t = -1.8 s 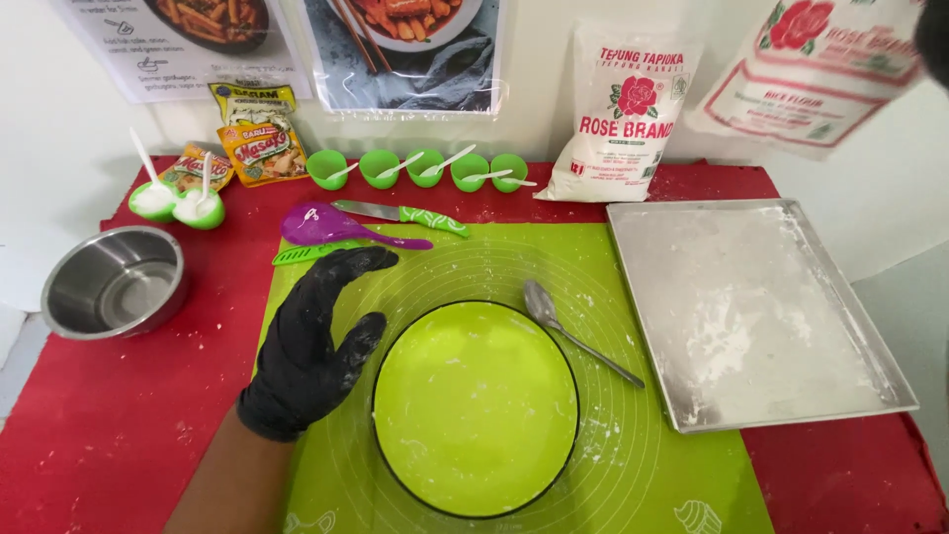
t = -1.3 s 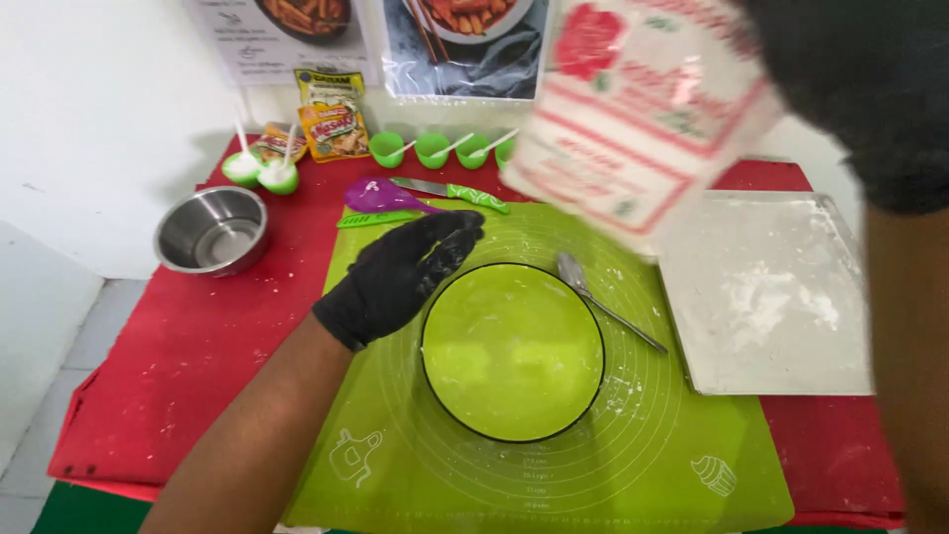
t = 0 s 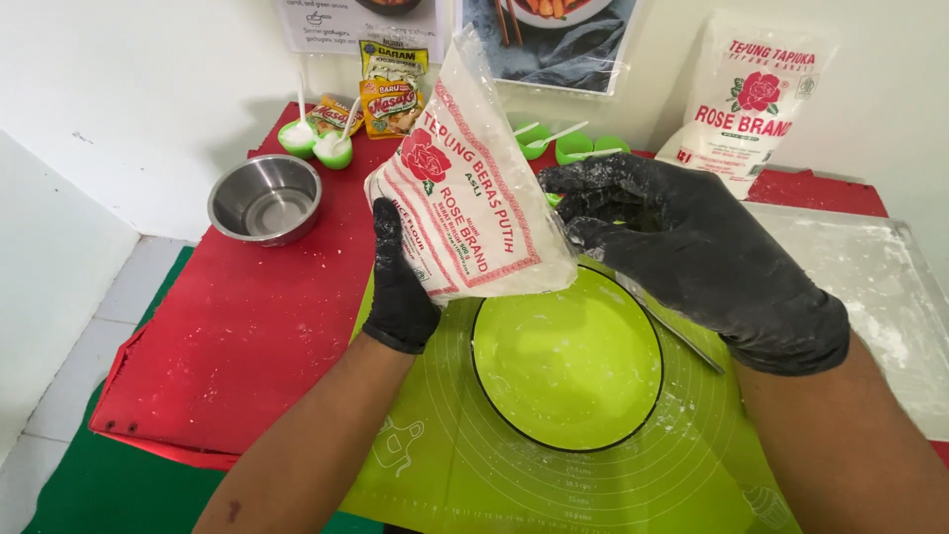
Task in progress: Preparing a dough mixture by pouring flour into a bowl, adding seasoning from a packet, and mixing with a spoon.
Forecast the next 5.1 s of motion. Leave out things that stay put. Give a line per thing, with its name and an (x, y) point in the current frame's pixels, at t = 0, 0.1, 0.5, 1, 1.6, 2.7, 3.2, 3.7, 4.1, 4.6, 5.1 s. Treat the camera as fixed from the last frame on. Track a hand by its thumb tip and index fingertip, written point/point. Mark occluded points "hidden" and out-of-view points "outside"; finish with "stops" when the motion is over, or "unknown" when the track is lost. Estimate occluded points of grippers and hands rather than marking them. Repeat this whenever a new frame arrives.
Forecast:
Rose Brand rice flour bag: (469, 200) (467, 203) (475, 197) (469, 195) (476, 203) (475, 198) (484, 205) (486, 207) (493, 208) (503, 213) (508, 221)
metal spoon: (670, 329) (670, 329) (670, 329) (670, 329) (670, 329) (648, 301) (689, 208) (720, 226) (726, 265) (664, 257) (610, 259)
left hand: (385, 210)/(427, 180) (387, 210)/(427, 181) (396, 208)/(435, 180) (395, 207)/(429, 180) (395, 204)/(438, 179) (392, 205)/(430, 180) (397, 201)/(432, 178) (410, 204)/(436, 188) (418, 201)/(443, 188) (425, 203)/(448, 192) (429, 209)/(451, 203)
right hand: (577, 240)/(548, 187) (577, 241)/(552, 189) (583, 219)/(575, 207) (555, 245)/(553, 190) (546, 280)/(546, 206) (687, 328)/(677, 319) (727, 249)/(713, 240) (789, 257)/(780, 238) (827, 255)/(770, 268) (730, 257)/(702, 255) (653, 240)/(625, 247)

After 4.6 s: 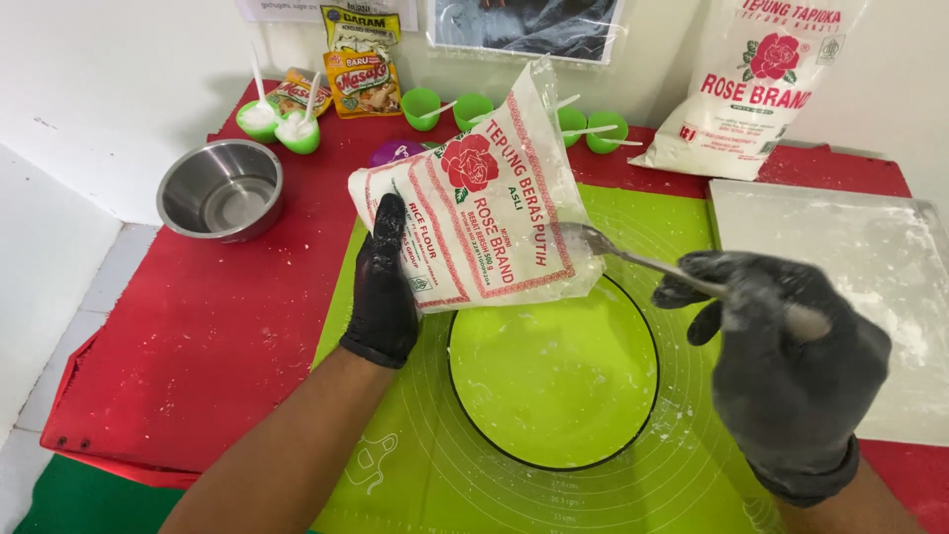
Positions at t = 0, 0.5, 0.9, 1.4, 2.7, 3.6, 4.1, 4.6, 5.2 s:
metal spoon: (667, 270) (606, 269) (606, 251) (620, 248) (628, 245) (677, 252) (713, 280) (625, 350) (725, 330)
left hand: (392, 203)/(423, 186) (396, 210)/(425, 199) (404, 211)/(434, 212) (407, 209)/(429, 217) (403, 207)/(424, 211) (400, 207)/(416, 203) stops
right hand: (748, 274)/(713, 268) (654, 248)/(622, 255) (642, 218)/(615, 234) (664, 208)/(630, 229) (682, 207)/(650, 221) (740, 215)/(704, 227) (780, 237)/(738, 257) (677, 369)/(662, 375) (824, 318)/(778, 340)

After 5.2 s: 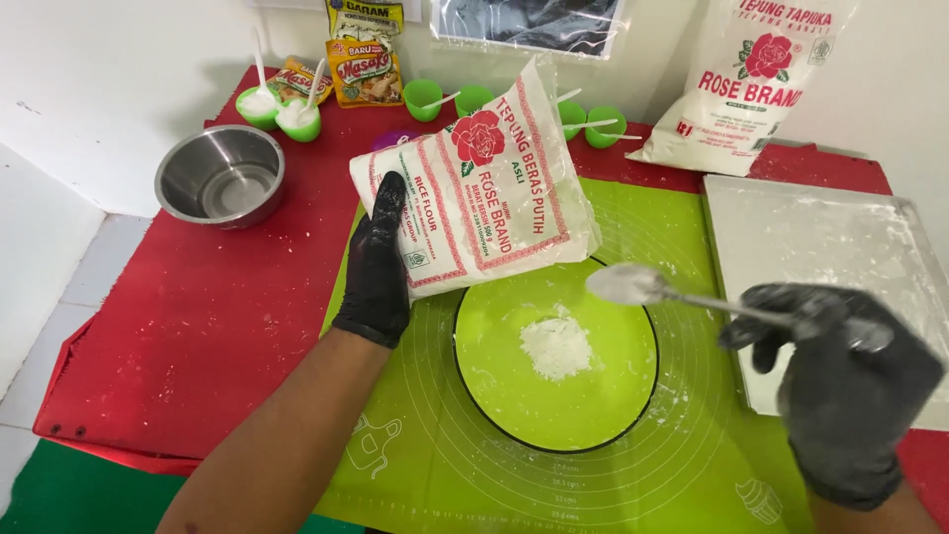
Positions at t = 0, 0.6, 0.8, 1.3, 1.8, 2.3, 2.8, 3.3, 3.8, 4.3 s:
Rose Brand rice flour bag: (480, 193) (474, 181) (443, 164) (466, 170) (491, 191) (496, 206) (501, 208) (497, 205) (493, 205) (486, 203)
metal spoon: (719, 306) (633, 216) (575, 159) (571, 172) (601, 205) (611, 238) (609, 230) (621, 229) (636, 226) (687, 235)
left hand: (396, 188)/(416, 180) (383, 188)/(424, 168) (365, 191)/(413, 159) (372, 191)/(414, 170) (410, 193)/(429, 192) (425, 195)/(437, 194) (427, 195)/(439, 194) (423, 192)/(436, 196) (421, 193)/(432, 193) (420, 192)/(429, 191)
right hand: (812, 290)/(769, 313) (685, 216)/(668, 213) (613, 174)/(603, 148) (615, 155)/(589, 164) (634, 178)/(610, 201) (649, 208)/(615, 222) (630, 199)/(606, 212) (661, 186)/(635, 207) (688, 185)/(665, 195) (741, 193)/(717, 202)

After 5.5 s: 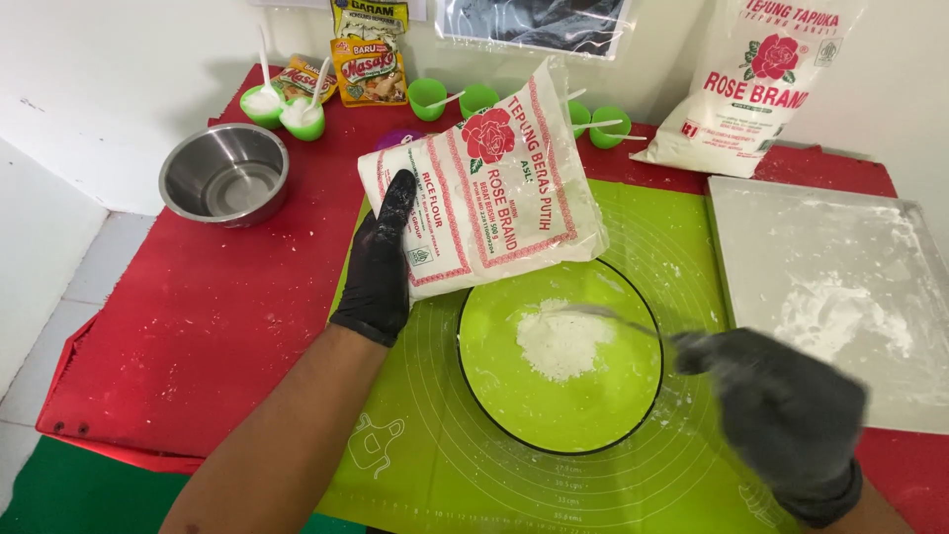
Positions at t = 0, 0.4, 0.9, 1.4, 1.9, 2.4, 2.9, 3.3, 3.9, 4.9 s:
Rose Brand rice flour bag: (486, 193) (491, 194) (501, 201) (506, 209) (506, 210) (502, 211) (498, 209) (493, 206) (452, 161) (507, 205)
metal spoon: (635, 325) (751, 263) (606, 251) (613, 236) (618, 236) (633, 241) (686, 246) (715, 269) (622, 330) (667, 244)
left hand: (409, 185)/(427, 180) (411, 188)/(427, 184) (417, 189)/(443, 194) (427, 193)/(442, 200) (428, 193)/(444, 199) (425, 193)/(439, 198) (426, 192)/(437, 198) (421, 192)/(433, 194) (362, 180)/(406, 151) (421, 194)/(440, 189)
right hand: (722, 366)/(706, 367) (853, 235)/(793, 256) (644, 248)/(636, 240) (649, 215)/(620, 215) (643, 206)/(621, 216) (693, 201)/(676, 208) (749, 201)/(727, 212) (787, 225)/(755, 238) (670, 373)/(655, 356) (722, 220)/(695, 237)

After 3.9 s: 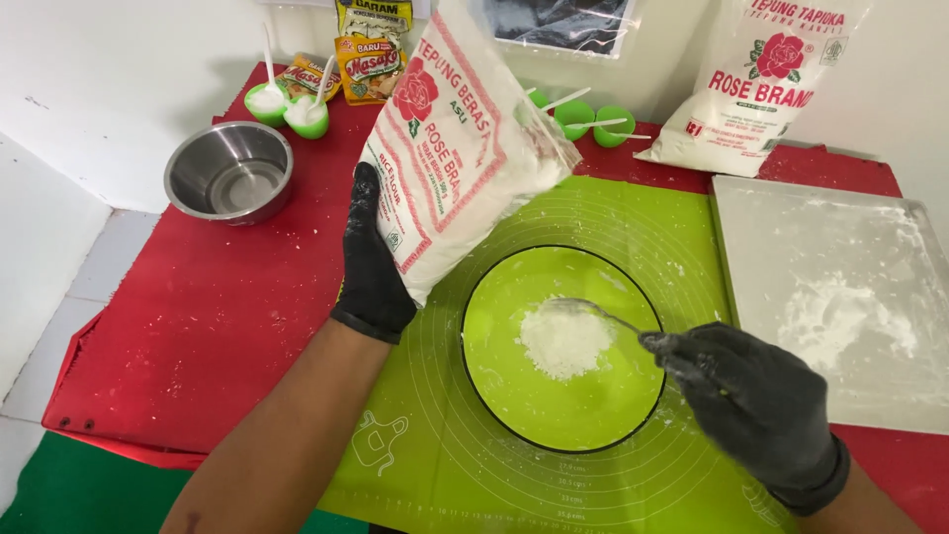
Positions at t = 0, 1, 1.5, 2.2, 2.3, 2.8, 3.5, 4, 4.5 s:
Rose Brand rice flour bag: (457, 156) (511, 201) (507, 205) (505, 202) (502, 199) (498, 202) (488, 184) (468, 162) (445, 149)
metal spoon: (626, 325) (672, 238) (616, 248) (633, 235) (644, 233) (698, 242) (663, 316) (646, 305) (629, 315)
left hand: (368, 174)/(410, 146) (425, 189)/(444, 184) (433, 190)/(446, 196) (430, 188)/(442, 193) (427, 187)/(439, 190) (429, 186)/(439, 189) (406, 178)/(428, 171) (381, 172)/(420, 151) (366, 177)/(414, 150)
right hand: (674, 368)/(659, 351) (728, 214)/(700, 231) (642, 215)/(616, 225) (681, 201)/(658, 203) (695, 199)/(679, 201) (766, 203)/(739, 212) (726, 309)/(691, 318) (713, 346)/(685, 343) (685, 326)/(673, 295)

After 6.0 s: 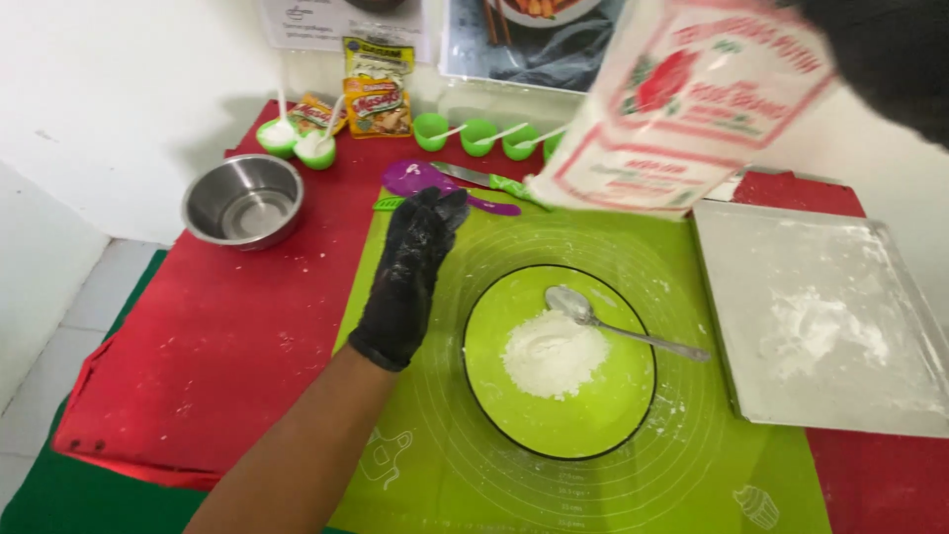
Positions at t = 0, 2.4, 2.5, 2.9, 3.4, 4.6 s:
Rose Brand rice flour bag: (679, 107) (829, 151) stops
Rose Brand tapioca flour bag: hidden (731, 129) (738, 113) (811, 50) (565, 133) (444, 186)
left hand: (421, 219)/(432, 192) (410, 222)/(433, 201) (413, 222)/(440, 206) (446, 240)/(467, 210) (479, 263)/(519, 234) (370, 217)/(410, 172)
right hand: (841, 42)/(849, 24) (767, 56)/(783, 49) (800, 39)/(810, 31) (906, 44)/(908, 42) (653, 95)/(653, 96) (644, 348)/(641, 321)

